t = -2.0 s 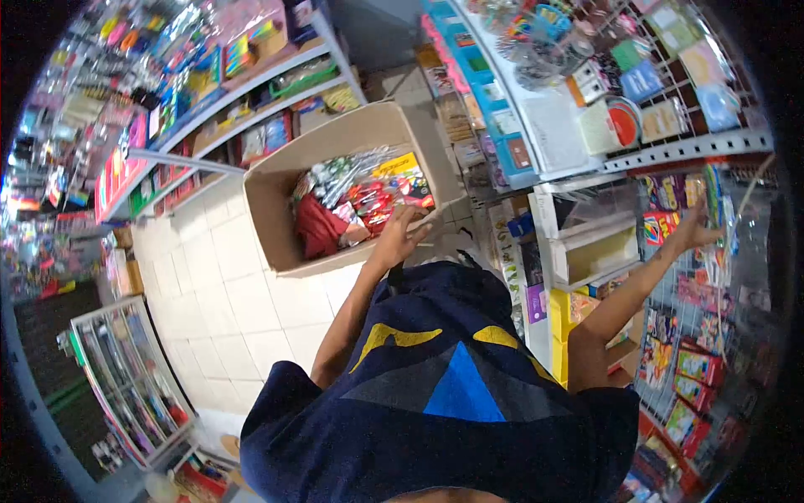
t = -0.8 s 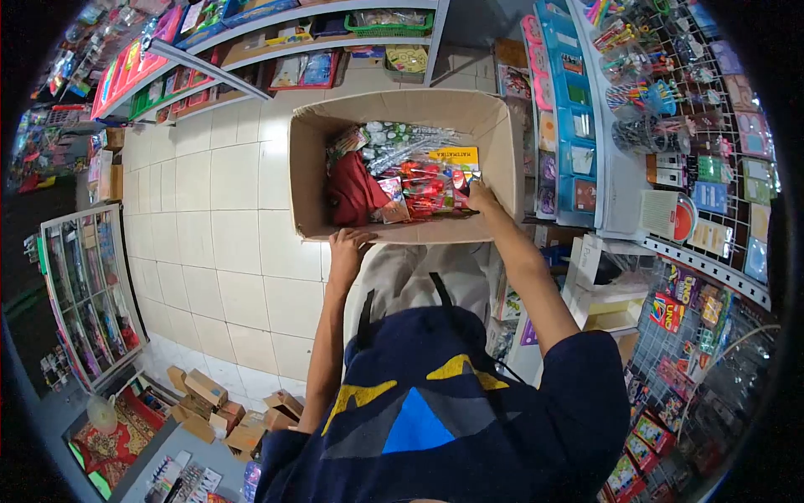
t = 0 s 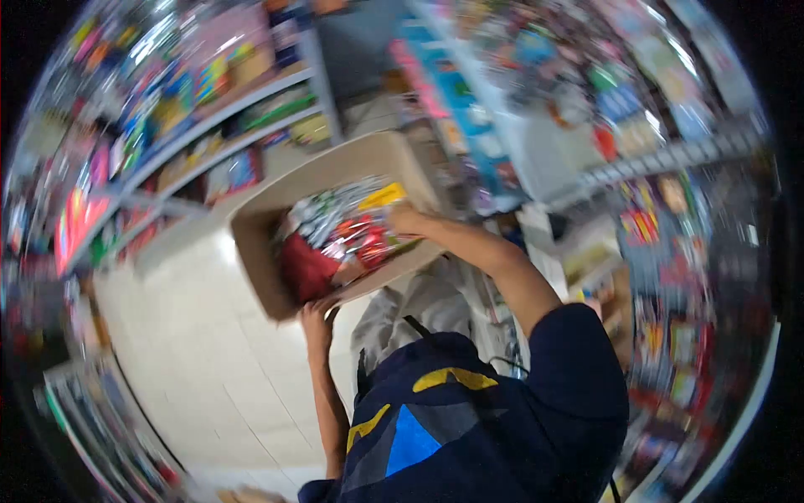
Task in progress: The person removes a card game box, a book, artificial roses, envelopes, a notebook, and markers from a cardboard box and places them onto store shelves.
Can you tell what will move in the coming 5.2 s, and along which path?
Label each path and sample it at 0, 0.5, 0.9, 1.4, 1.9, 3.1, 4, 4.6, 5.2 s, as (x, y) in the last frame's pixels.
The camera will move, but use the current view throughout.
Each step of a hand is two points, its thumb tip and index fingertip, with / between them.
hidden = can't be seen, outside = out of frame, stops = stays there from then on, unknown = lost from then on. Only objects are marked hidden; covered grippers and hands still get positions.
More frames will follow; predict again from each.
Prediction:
red and black card game box: (430, 232) (469, 245) (580, 282) (661, 282) (654, 277) hidden hidden hidden hidden
red cloth: (305, 267) (305, 267) (305, 267) (305, 267) (305, 267) (305, 267) (296, 266) (344, 207) (353, 200)
left hand: (339, 309)/(337, 300) (431, 270)/(431, 264) (553, 295)/(552, 284) (485, 260)/(478, 247) (475, 265)/(467, 250) (408, 300)/(393, 286) (327, 309)/(327, 303) stops
right hand: (397, 228)/(395, 224) (477, 284)/(492, 245) (577, 302)/(593, 287) (656, 289)/(673, 293) (651, 285)/(667, 285) (612, 253)/(619, 254) (303, 280)/(303, 249) (353, 194)/(349, 186) (359, 199)/(356, 184)

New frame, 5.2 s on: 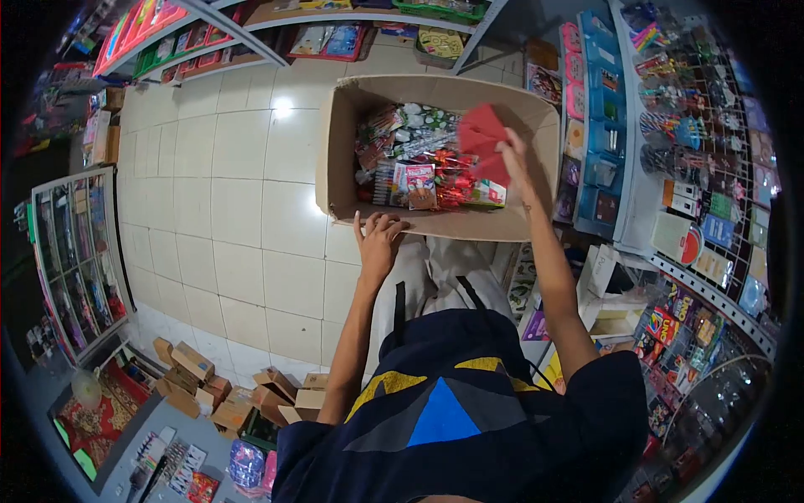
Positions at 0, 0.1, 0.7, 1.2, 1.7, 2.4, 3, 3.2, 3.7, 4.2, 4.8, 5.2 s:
stack of Matematika books: (490, 191) (490, 191) (490, 191) (491, 167) (496, 160) (515, 183) (623, 232) (584, 236) (568, 224) (598, 224) (536, 201) (526, 174)
red cloth: (485, 142) (446, 144) (389, 167) stops
left hand: (402, 234)/(406, 225) (405, 232)/(408, 224) (409, 233)/(413, 223) (407, 233)/(411, 220) (407, 232)/(412, 221) (404, 231)/(405, 224) (432, 247)/(419, 198) (492, 230)/(485, 160) (519, 260)/(520, 249) (509, 234)/(519, 228) (519, 244)/(520, 238) (428, 212)/(409, 192)
right hand: (494, 145)/(495, 129) (470, 155)/(468, 137) (494, 190)/(491, 193) (491, 184)/(487, 188) (496, 175)/(494, 181) (517, 175)/(528, 175) (630, 225)/(630, 208) (600, 211)/(599, 186) (592, 205)/(589, 199) (623, 215)/(619, 207) (558, 178)/(559, 176) (539, 153)/(552, 144)

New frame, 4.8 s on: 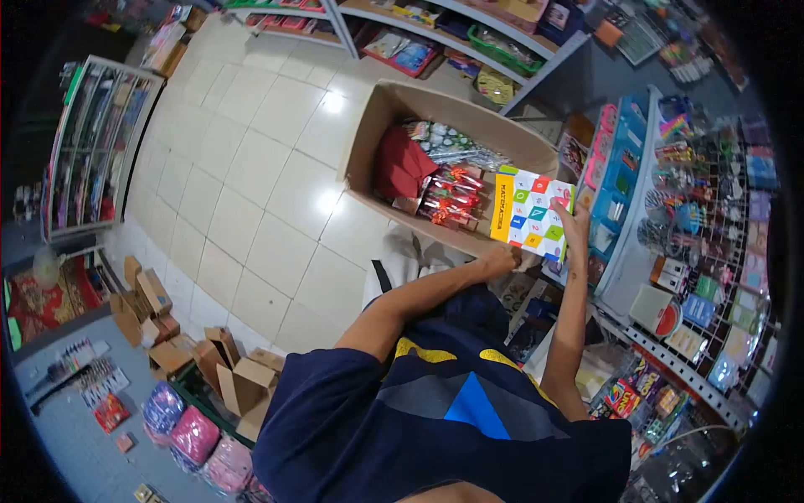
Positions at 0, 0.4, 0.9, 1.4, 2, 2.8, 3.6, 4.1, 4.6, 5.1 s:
stack of Matematika books: (531, 213) (534, 203) (553, 180) (557, 200) (562, 175) (338, 212) (401, 196) (390, 144) (399, 178) (377, 157)
red cloth: (402, 162) (402, 162) (402, 162) (402, 162) (402, 162) (442, 165) (456, 131) (434, 147) (461, 134) (458, 217)
large open cardboard box: (450, 170) (462, 171) (481, 160) (498, 175) stops
left hand: (505, 265)/(507, 261) (436, 193)/(427, 169) (381, 153)/(379, 151) (407, 166)/(401, 162) (480, 161)/(466, 110) (314, 237)/(324, 225) (392, 169)/(403, 162) (377, 164)/(395, 163) (348, 170)/(375, 162) (331, 164)/(356, 150)
right hand: (555, 204)/(557, 205) (546, 190)/(559, 188) (568, 168)/(580, 167) (573, 192)/(581, 191) (590, 181)/(592, 174) (445, 185)/(449, 169) (401, 171)/(396, 133) (418, 185)/(431, 141) (473, 145)/(442, 136) (481, 224)/(475, 203)

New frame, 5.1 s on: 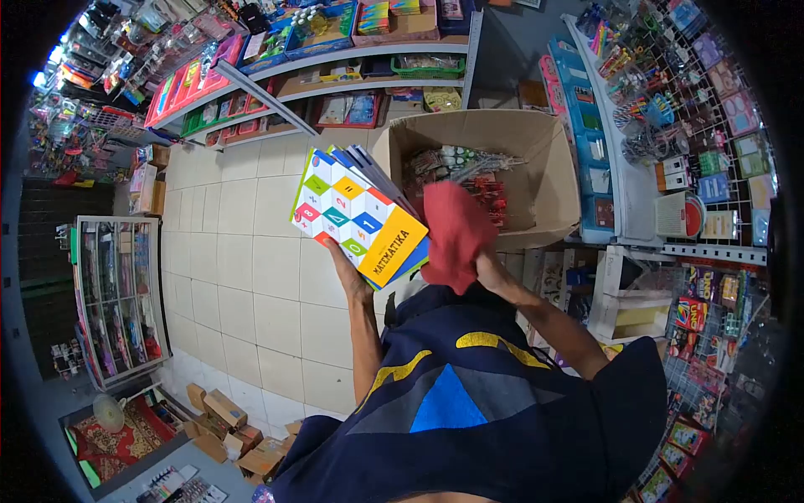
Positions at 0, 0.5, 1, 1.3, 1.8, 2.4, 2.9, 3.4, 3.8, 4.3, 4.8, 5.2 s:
stack of Matematika books: (359, 219) (327, 233) (412, 240) (464, 305) (507, 391) (505, 428) (512, 435) (548, 417) (545, 414) (521, 422) (545, 418) (546, 418)
red cloth: (455, 234) (416, 190) (423, 196) stops
left hand: (324, 241)/(341, 221) (296, 262)/(305, 235) (377, 242)/(384, 234) (442, 298)/(449, 286) (493, 400)/(506, 387) (497, 436)/(506, 424) (510, 425)/(520, 426) (543, 409)/(554, 407) (541, 408)/(550, 402) (531, 422)/(529, 415) (536, 412)/(544, 405) (539, 409)/(546, 407)
right hand: (466, 232)/(455, 217) (450, 195)/(455, 175) (440, 277)/(451, 239) (474, 338)/(492, 326) (505, 419)/(519, 413) (504, 455)/(516, 448) (506, 445)/(514, 443) (536, 425)/(542, 423) (534, 419)/(539, 418) (522, 430)/(524, 428) (552, 426)/(553, 424) (548, 426)/(551, 426)

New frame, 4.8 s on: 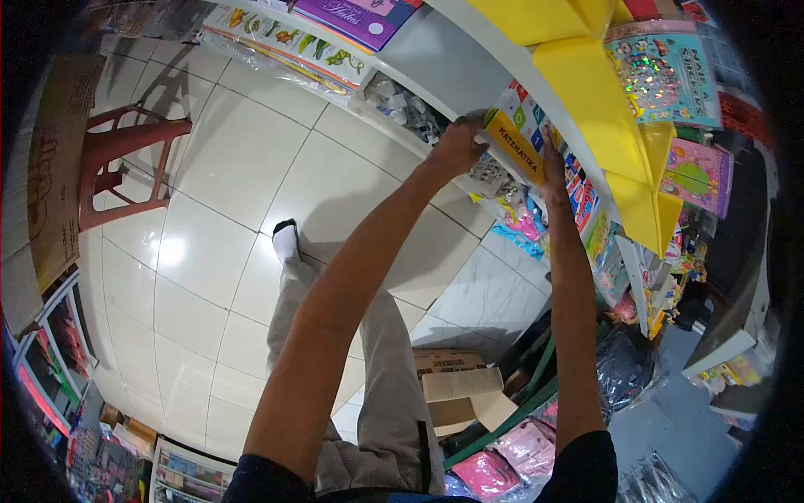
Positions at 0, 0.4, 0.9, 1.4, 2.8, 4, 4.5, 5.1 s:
left hand: (485, 141)/(481, 117) (482, 131)/(490, 114) (479, 128)/(485, 120) (338, 232)/(324, 209) unknown
right hand: (548, 129)/(546, 127) (542, 138)/(546, 132) (537, 146)/(545, 136) (476, 239)/(483, 234) unknown

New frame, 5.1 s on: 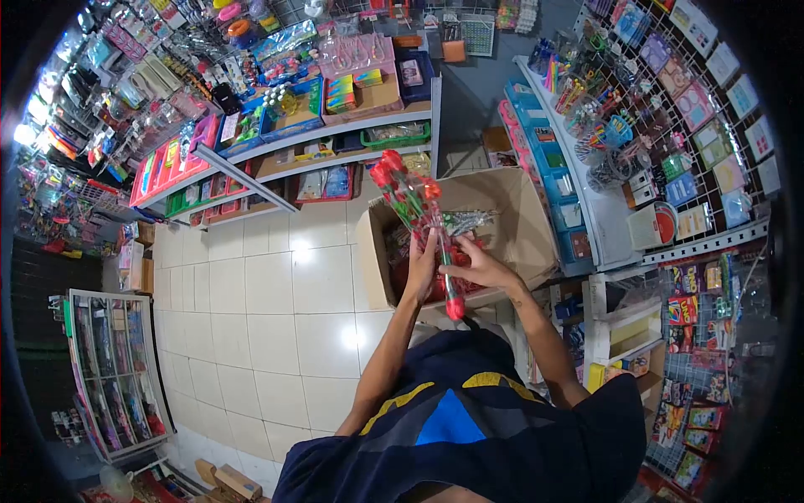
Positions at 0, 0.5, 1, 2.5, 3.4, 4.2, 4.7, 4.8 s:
bunch of wrapped red artificial roses: (421, 224) (391, 231) (427, 243) (521, 300) (674, 366) (615, 325) (619, 326) hidden
left hand: (430, 230)/(435, 222) (397, 229)/(401, 228) (423, 239)/(431, 234) (505, 331)/(511, 323) (592, 346)/(592, 331) (512, 353)/(504, 348) (514, 349)/(511, 341) (505, 344)/(501, 332)
right hand: (444, 266)/(447, 239) (475, 251)/(467, 237) (439, 253)/(421, 250) (512, 304)/(525, 286) (676, 353)/(677, 356) (625, 313)/(622, 310) (630, 322)/(634, 323) (638, 322)/(647, 321)

